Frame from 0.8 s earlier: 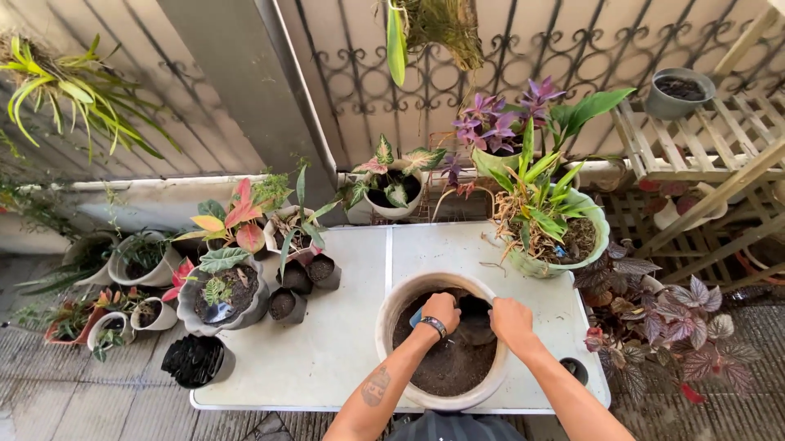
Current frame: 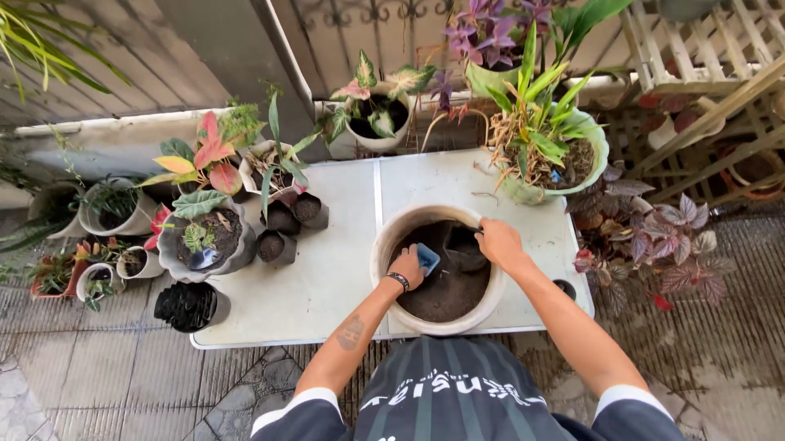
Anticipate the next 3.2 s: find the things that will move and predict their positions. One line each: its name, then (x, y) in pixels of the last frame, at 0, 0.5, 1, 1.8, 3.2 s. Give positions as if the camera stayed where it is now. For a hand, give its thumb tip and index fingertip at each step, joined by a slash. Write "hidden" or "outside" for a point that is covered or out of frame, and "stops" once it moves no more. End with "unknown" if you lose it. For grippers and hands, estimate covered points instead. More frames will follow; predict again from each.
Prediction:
small light blue square pot: (426, 258) (420, 251) (419, 269) (412, 244) (456, 220)
left hand: (427, 270)/(414, 248) (413, 264)/(413, 228) (425, 287)/(413, 250) (411, 254)/(409, 232) (451, 242)/(454, 201)
right hand: (476, 237)/(480, 232) (477, 230)/(481, 228) (472, 253)/(474, 237) (478, 253)/(472, 231) (473, 259)/(468, 229)

